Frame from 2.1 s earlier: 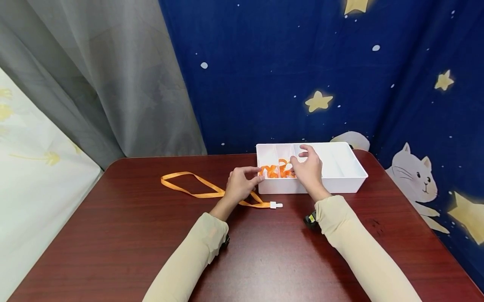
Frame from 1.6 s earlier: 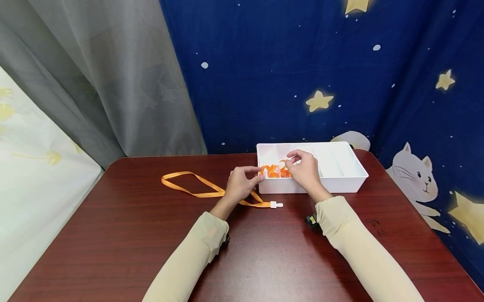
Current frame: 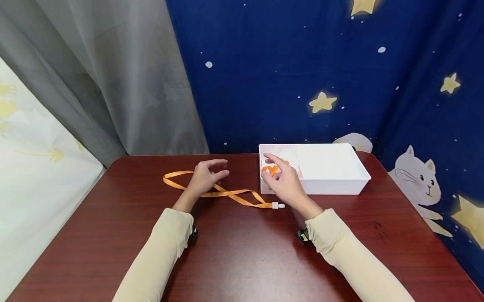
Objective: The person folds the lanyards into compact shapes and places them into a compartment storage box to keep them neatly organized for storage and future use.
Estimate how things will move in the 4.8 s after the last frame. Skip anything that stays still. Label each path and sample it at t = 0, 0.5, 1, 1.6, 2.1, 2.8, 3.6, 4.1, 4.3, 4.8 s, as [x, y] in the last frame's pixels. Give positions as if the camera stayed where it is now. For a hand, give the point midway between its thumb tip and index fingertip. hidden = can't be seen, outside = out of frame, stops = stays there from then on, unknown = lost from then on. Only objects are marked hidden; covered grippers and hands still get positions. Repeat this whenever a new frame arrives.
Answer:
orange lanyard with white clip: [224, 193] [224, 193] [224, 193] [224, 193] [222, 194] [220, 196] [222, 197] [223, 191] [225, 187] [229, 177]
left hand: [224, 167] [221, 175] [219, 178] [219, 187] [217, 192] [217, 193] [217, 194] [216, 191] [217, 188] [221, 179]
right hand: [259, 164] [247, 175] [240, 181] [238, 190] [239, 195] [239, 198] [244, 207] [247, 200] [251, 194] [256, 188]

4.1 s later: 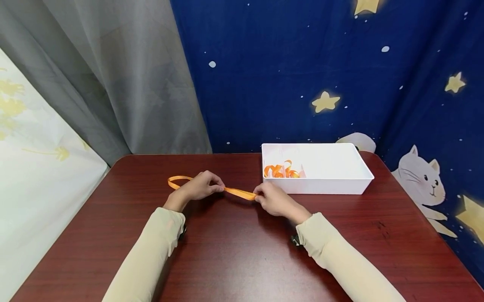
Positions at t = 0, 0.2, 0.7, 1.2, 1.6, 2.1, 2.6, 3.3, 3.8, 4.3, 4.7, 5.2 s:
orange lanyard with white clip: [226, 190] [228, 186] [231, 175] [235, 169] [236, 169] [242, 173] [243, 175] [243, 177] stops
left hand: [219, 190] [220, 187] [224, 178] [233, 165] [239, 157] [244, 153] [246, 150] [245, 147] [245, 146] [245, 145] [245, 145] [240, 143]
right hand: [250, 199] [253, 194] [259, 187] [257, 181] [254, 180] [249, 182] [246, 182] [240, 184] [236, 187] [230, 186] [233, 187] [235, 192]

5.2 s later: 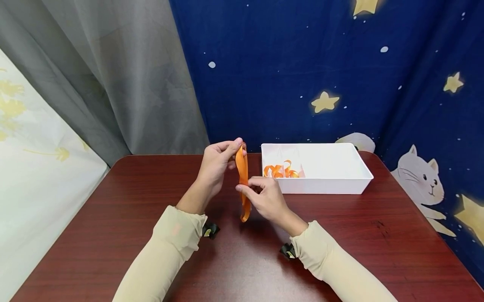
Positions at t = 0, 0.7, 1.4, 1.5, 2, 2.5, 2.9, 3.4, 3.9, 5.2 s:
orange lanyard with white clip: [244, 180] [251, 183] [258, 182] [258, 183] [262, 184] [267, 180] [269, 180] [271, 180] [270, 180] [263, 162]
left hand: [239, 143] [247, 153] [249, 161] [248, 162] [255, 169] [258, 173] [262, 183] [265, 186] [266, 188] [255, 177]
right hand: [235, 191] [243, 194] [250, 187] [251, 187] [255, 179] [263, 167] [269, 161] [270, 160] [269, 161] [275, 147]

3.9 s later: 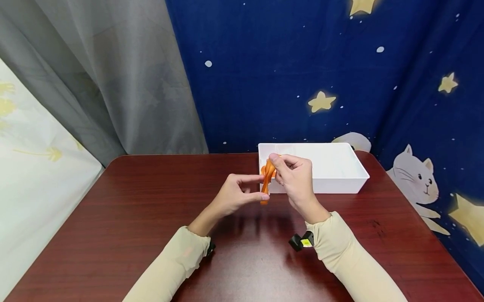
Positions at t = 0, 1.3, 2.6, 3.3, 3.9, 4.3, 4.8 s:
orange lanyard with white clip: [267, 180] [259, 161] [258, 169] [257, 174] [256, 178] stops
left hand: [263, 188] [252, 177] stops
right hand: [265, 161] [272, 147] [258, 165] [249, 185] [249, 195] [249, 201] [251, 200]

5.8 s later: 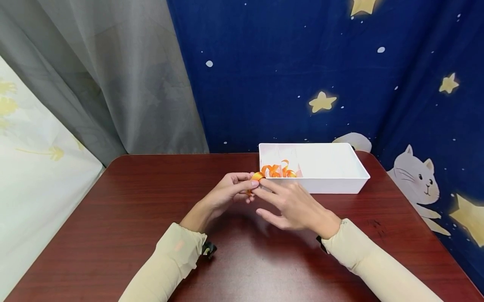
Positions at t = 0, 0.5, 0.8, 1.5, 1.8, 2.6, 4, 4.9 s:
orange lanyard with white clip: [256, 179] [257, 180] [261, 179] [266, 181] [267, 182] [273, 182] [306, 158] [312, 161]
left hand: [255, 184] [255, 185] [259, 186] [263, 189] [265, 191] [264, 183] [262, 177] [262, 177]
right hand: [250, 201] [258, 198] [266, 190] [261, 183] [261, 184] [269, 180] [307, 154] [314, 158]

